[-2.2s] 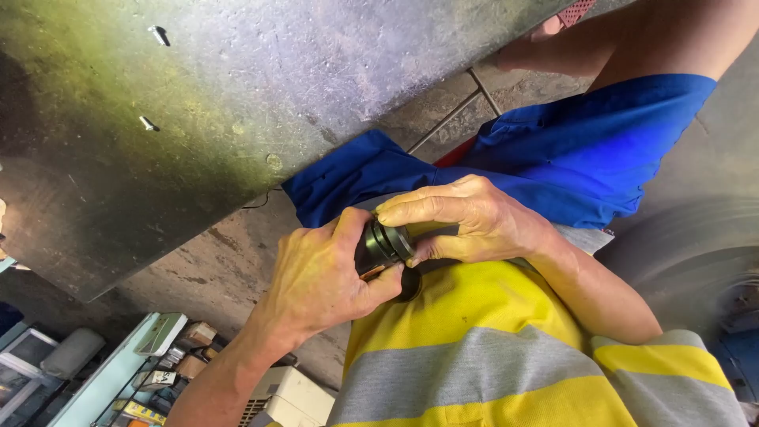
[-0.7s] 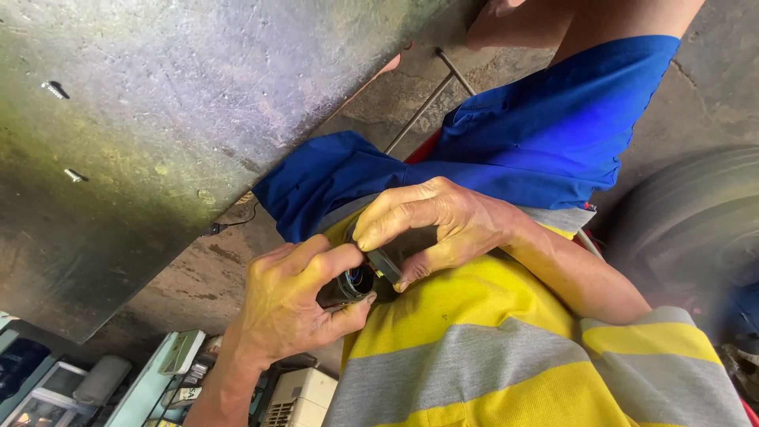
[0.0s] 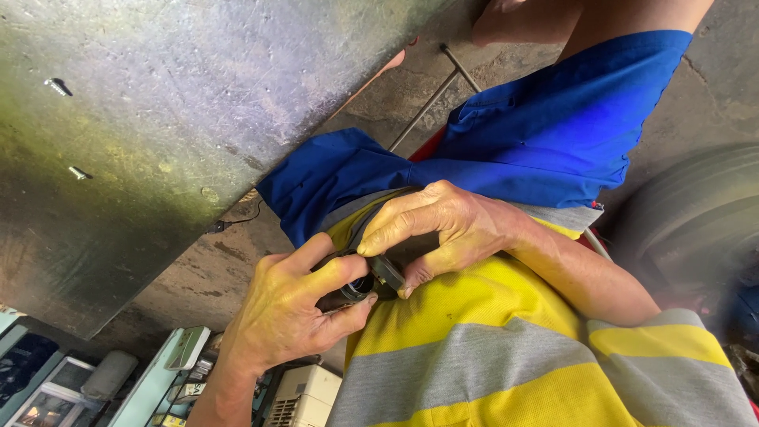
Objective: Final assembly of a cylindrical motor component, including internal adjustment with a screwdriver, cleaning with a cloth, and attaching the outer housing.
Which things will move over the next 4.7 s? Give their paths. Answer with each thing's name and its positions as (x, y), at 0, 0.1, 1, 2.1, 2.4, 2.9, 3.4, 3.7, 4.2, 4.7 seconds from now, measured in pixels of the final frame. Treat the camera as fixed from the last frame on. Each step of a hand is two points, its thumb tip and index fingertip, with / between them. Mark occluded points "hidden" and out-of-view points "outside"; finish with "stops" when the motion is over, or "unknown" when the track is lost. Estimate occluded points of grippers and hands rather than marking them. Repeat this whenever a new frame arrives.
black cylindrical motor tool with gold trim: (346, 291) (344, 290) (349, 279) (348, 271) (357, 256) (376, 241) (377, 236) (376, 235) (381, 236) (395, 233)
round black end cap: (385, 272) (384, 271) (381, 265) (375, 261) (380, 243) (402, 223) (408, 214) (407, 211) (410, 208) (412, 202)
left hand: (372, 296)/(364, 273) (368, 291)/(360, 274) (369, 292)/(353, 239) (378, 287)/(347, 232) (376, 271)/(349, 221) (386, 261)/(354, 235) (386, 262)/(359, 229) (382, 262)/(358, 230) (383, 261)/(361, 229) (398, 259)/(372, 220)
right hand: (406, 297)/(367, 254) (402, 295)/(364, 251) (391, 297)/(374, 246) (385, 277)/(362, 242) (394, 266)/(372, 216) (413, 255)/(389, 200) (414, 249)/(390, 190) (415, 248)/(392, 189) (419, 244)/(395, 186) (422, 236)/(397, 184)

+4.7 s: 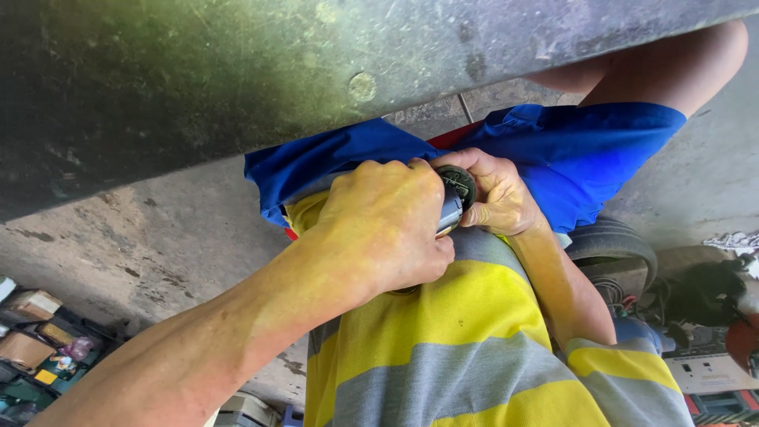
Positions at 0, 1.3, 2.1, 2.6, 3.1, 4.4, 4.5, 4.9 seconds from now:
black cylindrical motor tool with gold trim: (445, 213) (426, 230) (430, 244) (431, 248) (436, 247) (491, 251) (483, 257) (474, 252)
round black end cap: (458, 186) (453, 221) (463, 241) (469, 247) (480, 245) (446, 198) (456, 194) (468, 166)
left hand: (444, 242)/(415, 192) (432, 264)/(396, 213) (431, 269)/(397, 225) (435, 270)/(397, 226) (424, 274)/(395, 227) (454, 234)/(466, 165) (431, 213)/(461, 163) (477, 247)/(491, 196)
right hand: (466, 224)/(437, 163) (452, 247)/(458, 193) (459, 254)/(460, 214) (464, 250)/(467, 215) (489, 277)/(465, 218) (499, 314)/(499, 241) (497, 308)/(477, 243) (550, 303)/(473, 228)

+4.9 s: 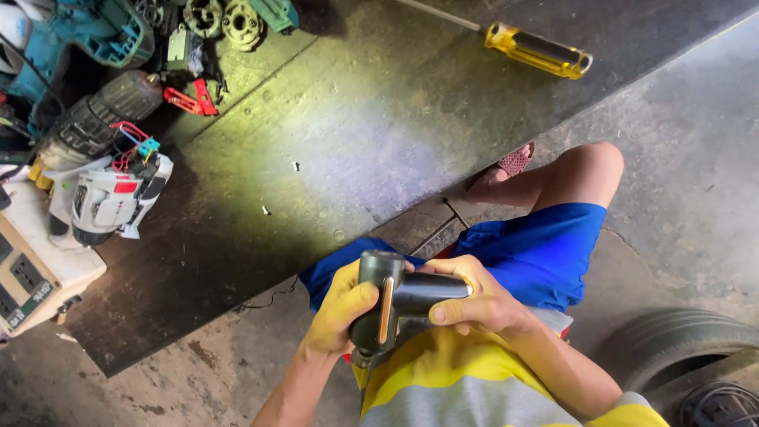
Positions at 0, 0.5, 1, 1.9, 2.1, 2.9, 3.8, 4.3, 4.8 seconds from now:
black cylindrical motor tool with gold trim: (397, 299) (404, 298) (358, 341) (347, 317) (363, 306) (365, 305) (303, 355) (312, 329) (374, 304)
left hand: (378, 286)/(407, 272) (375, 326)/(363, 268) (348, 315)/(344, 262) (327, 294)/(341, 240) (341, 283)/(352, 233) (341, 275)/(353, 233) (283, 337)/(312, 303) (300, 294)/(316, 283) (348, 265)/(365, 228)
right hand: (434, 316)/(411, 293) (457, 297)/(419, 320) (417, 320)/(403, 326) (319, 193)/(326, 206) (350, 252)/(353, 252) (349, 269)/(350, 257) (256, 227)/(246, 219) (288, 246)/(297, 248) (332, 263)/(335, 255)

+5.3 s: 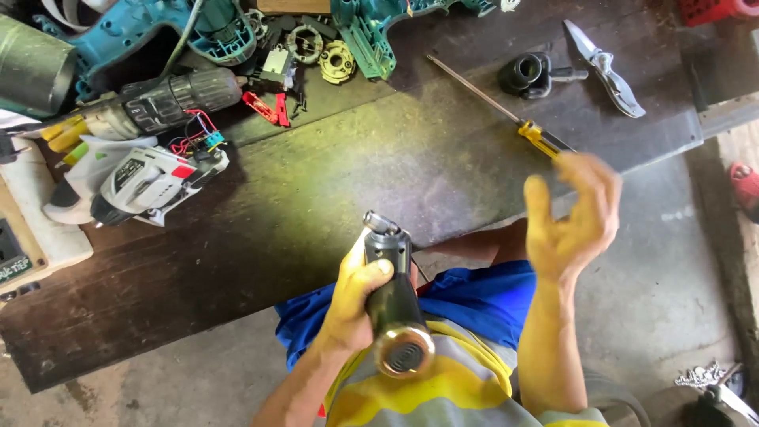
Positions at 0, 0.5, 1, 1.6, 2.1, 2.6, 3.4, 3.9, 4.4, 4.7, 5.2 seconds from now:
black cylindrical motor tool with gold trim: (394, 302) (376, 245) (373, 243) (384, 245) (385, 243) (384, 240) (389, 238) stops
yellow and black screwdriver: (530, 132) (538, 144) (569, 272) (530, 307) (524, 295) (530, 281) (542, 272) (538, 272) (535, 268) (537, 267) (533, 276)
left hand: (389, 268)/(400, 252) (373, 213)/(370, 187) (366, 214)/(349, 175) (377, 215)/(357, 177) (374, 212)/(355, 178) (371, 210)/(346, 178) (376, 207)/(347, 178) stops
right hand: (539, 174)/(558, 162) (556, 164)/(566, 151) (606, 304)/(659, 308) (564, 355)/(652, 355) (527, 338)/(619, 318) (536, 334)/(644, 317) (569, 335)/(648, 314) (576, 309)/(655, 327) (564, 304)/(631, 291) (571, 304)/(665, 315) (547, 338)/(709, 302)

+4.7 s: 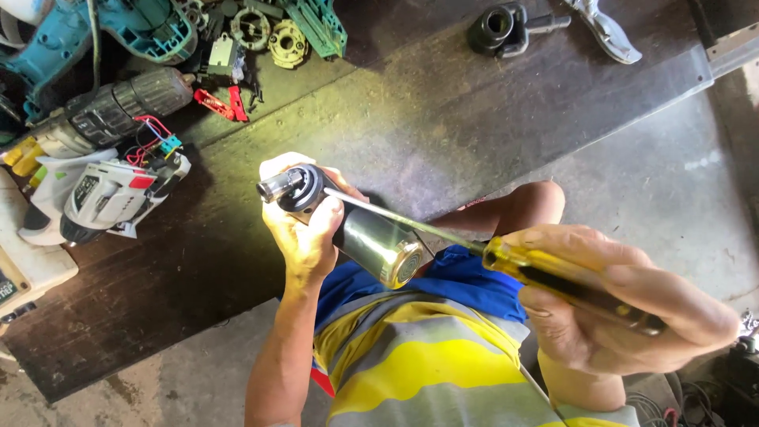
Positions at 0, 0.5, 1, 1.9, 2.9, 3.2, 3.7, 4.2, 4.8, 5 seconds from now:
black cylindrical motor tool with gold trim: (353, 229) (351, 229) (363, 217) (349, 195) (343, 191) stops
yellow and black screwdriver: (499, 255) (493, 266) (526, 263) (467, 256) (477, 229) (472, 233) (468, 231) (470, 231) (476, 225) (467, 233)
left hand: (340, 198)/(314, 175) (337, 199)/(311, 173) (363, 201)/(345, 178) (358, 180)/(333, 161) (355, 169)/(328, 148) (353, 168)/(326, 146) (354, 167)/(327, 148) (354, 166)/(327, 147) (353, 167)/(326, 147) (358, 168)/(330, 157)
right hand: (539, 292)/(639, 302) (521, 328)/(674, 292) (551, 300)/(582, 266) (458, 286)/(468, 245) (454, 240)/(487, 209) (458, 240)/(467, 211) (445, 252)/(474, 207) (448, 245)/(482, 217) (460, 229)/(483, 212) (452, 240)/(464, 220)

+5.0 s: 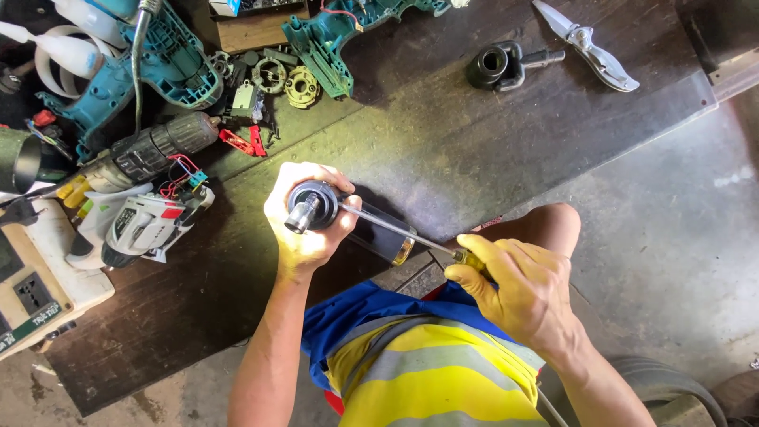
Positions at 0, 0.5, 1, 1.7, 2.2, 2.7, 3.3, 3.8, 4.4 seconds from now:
right hand: (454, 265)/(466, 246) (455, 269)/(469, 239) (446, 282)/(468, 240) (462, 264)/(483, 255) (446, 286)/(476, 259) (450, 273)/(480, 257) (461, 260)/(477, 251) (457, 269)/(476, 253) (455, 257)/(473, 256)

